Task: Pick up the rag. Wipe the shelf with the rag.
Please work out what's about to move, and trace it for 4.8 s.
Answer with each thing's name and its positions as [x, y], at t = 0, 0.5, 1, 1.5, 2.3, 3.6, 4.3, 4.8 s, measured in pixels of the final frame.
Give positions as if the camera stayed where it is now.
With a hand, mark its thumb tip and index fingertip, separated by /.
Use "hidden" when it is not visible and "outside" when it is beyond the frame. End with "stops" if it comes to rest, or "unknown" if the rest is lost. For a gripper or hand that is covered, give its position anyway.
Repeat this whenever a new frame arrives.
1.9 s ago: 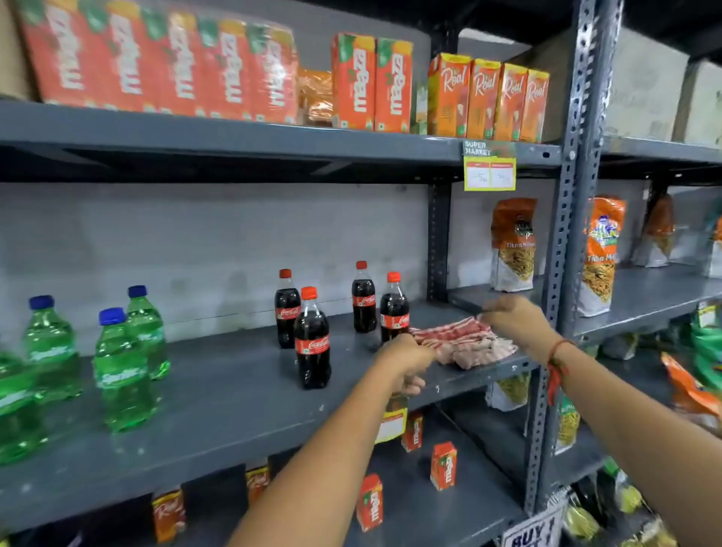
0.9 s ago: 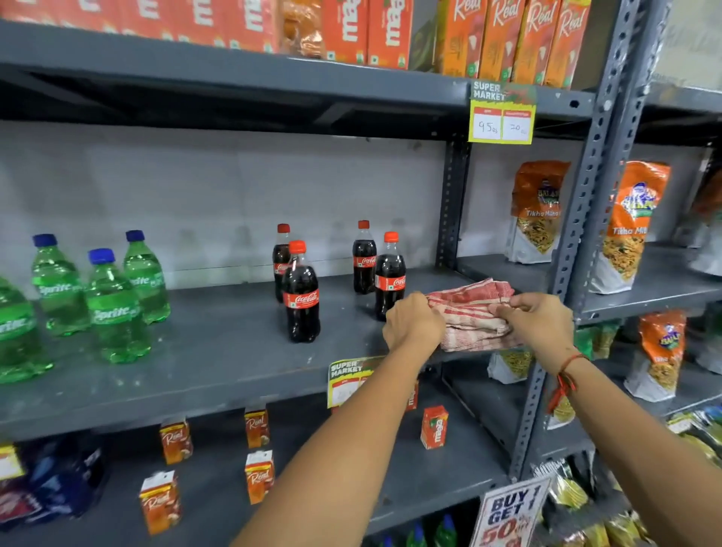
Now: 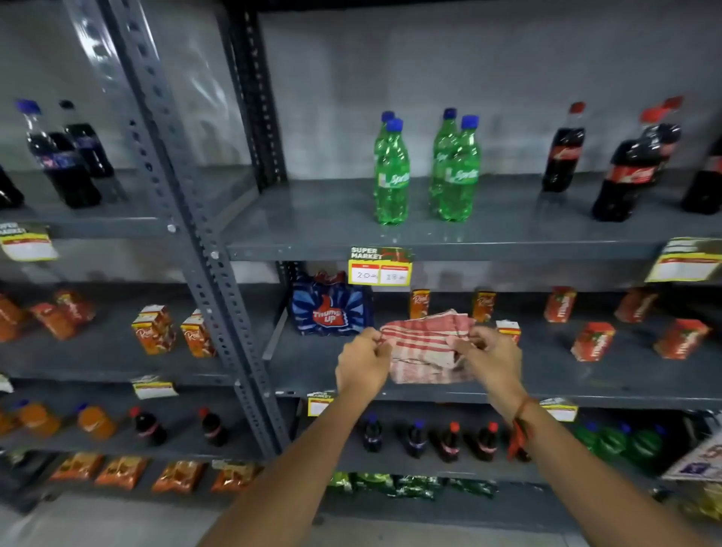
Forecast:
red and white striped rag: [426, 347] [337, 356] [332, 363] [335, 363] [323, 356] [382, 377] [400, 381] [422, 382]
left hand: [387, 342]/[384, 344] [305, 349]/[306, 351] [305, 361]/[300, 358] [301, 363]/[290, 344] [295, 361]/[290, 344] [298, 371]/[293, 345] [339, 368]/[330, 352] [369, 374]/[360, 354]
right hand: [448, 341]/[457, 347] [359, 358]/[361, 358] [350, 362]/[361, 344] [324, 376]/[328, 352] [313, 366]/[309, 351] [371, 390]/[369, 370] [389, 398]/[383, 377] [407, 392]/[401, 372]

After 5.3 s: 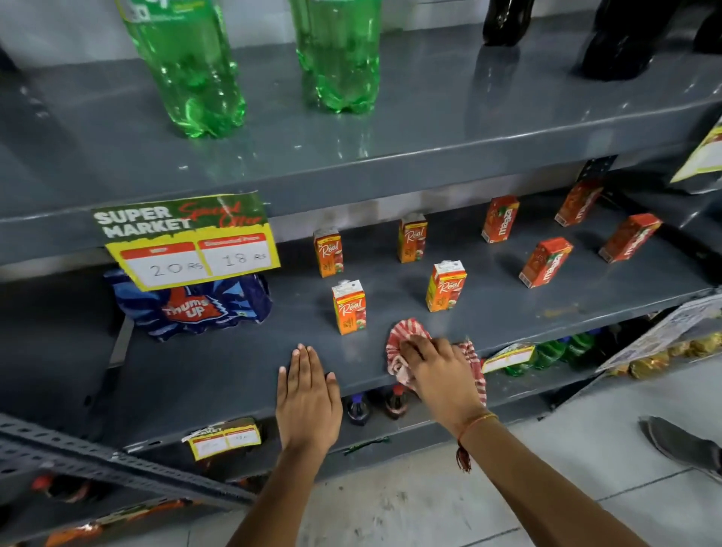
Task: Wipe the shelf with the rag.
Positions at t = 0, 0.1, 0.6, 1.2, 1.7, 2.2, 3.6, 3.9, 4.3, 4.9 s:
red and white striped rag: [430, 361] [452, 355] [445, 348] [474, 347] [571, 320] [585, 317] outside [692, 245] [624, 202] [602, 212]
left hand: [329, 373]/[305, 348] [339, 372]/[315, 346] [387, 367]/[366, 345] [424, 350]/[407, 324] [468, 348]/[442, 331] [516, 326]/[497, 303] [531, 301]/[505, 279] [544, 297]/[507, 275] [531, 290]/[496, 287] [530, 300]/[501, 289]
right hand: [416, 375]/[408, 347] [436, 365]/[430, 340] [439, 376]/[423, 347] [467, 371]/[449, 346] [554, 317]/[547, 305] [584, 337]/[569, 316] [716, 288]/[707, 270] [691, 238]/[686, 216] [621, 196]/[616, 182] [597, 211]/[591, 210]

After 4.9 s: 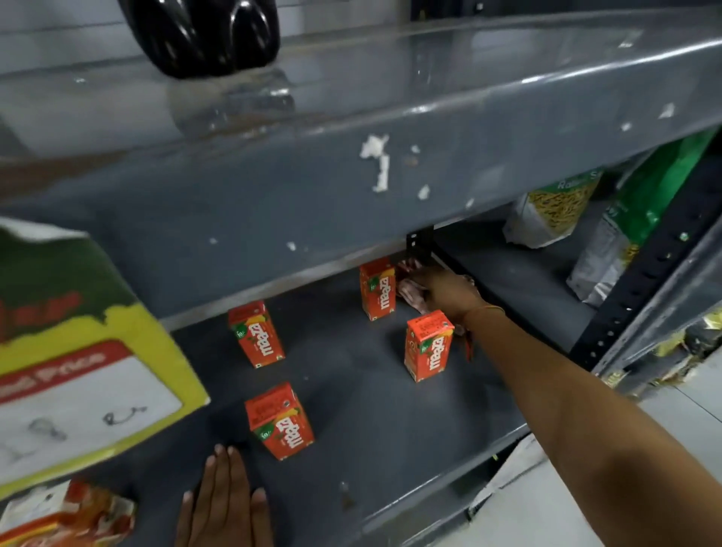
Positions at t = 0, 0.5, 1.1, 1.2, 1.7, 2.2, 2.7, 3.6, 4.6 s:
red and white striped rag: [420, 291] [487, 354] [442, 546] [394, 464] [317, 356] [335, 359] [387, 453] outside [188, 409]
left hand: [263, 497]/[245, 462] [254, 503]/[231, 463] [240, 523]/[220, 451] [240, 520]/[219, 451] [255, 505]/[237, 468] [242, 517]/[228, 447] [236, 542]/[226, 460] outside outside
right hand: [409, 293]/[411, 288] [475, 363]/[467, 333] outside/[414, 473] [415, 455]/[380, 387] [302, 324]/[307, 313] [313, 362]/[312, 341] [377, 497]/[360, 452] outside/[126, 486] [164, 417]/[163, 389]

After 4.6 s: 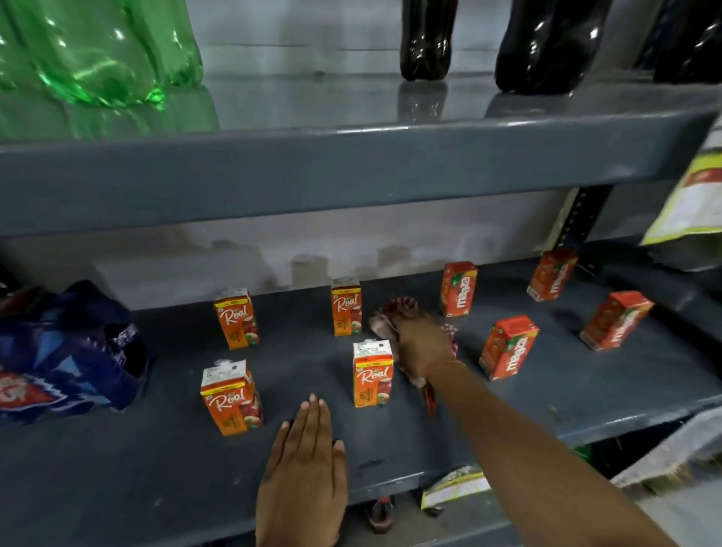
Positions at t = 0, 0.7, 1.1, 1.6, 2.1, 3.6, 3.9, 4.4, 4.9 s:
red and white striped rag: [404, 333] [456, 476] [317, 478] [284, 330] [296, 327] [142, 501] [177, 379] [195, 399] [168, 465]
left hand: [341, 444]/[323, 404] [294, 518]/[294, 464] [126, 491]/[113, 440] [111, 492]/[107, 431] [101, 493]/[113, 424] [13, 517]/[3, 465] [11, 516]/[5, 463] [4, 518]/[4, 463] outside
right hand: [390, 333]/[381, 315] [431, 484]/[424, 456] [310, 470]/[264, 467] [267, 311]/[271, 310] [280, 331]/[284, 324] [133, 488]/[100, 433] [157, 368]/[153, 346] [175, 405]/[179, 364] [109, 477]/[133, 420]

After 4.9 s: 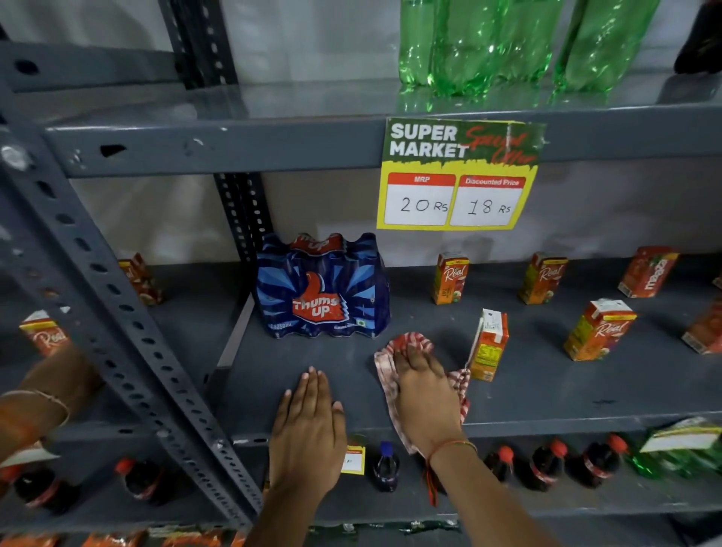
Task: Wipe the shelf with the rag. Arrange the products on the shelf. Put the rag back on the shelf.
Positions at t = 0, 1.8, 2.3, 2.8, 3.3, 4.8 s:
red and white striped rag: [415, 381] hidden [364, 392] [364, 392] [364, 392] [352, 400]

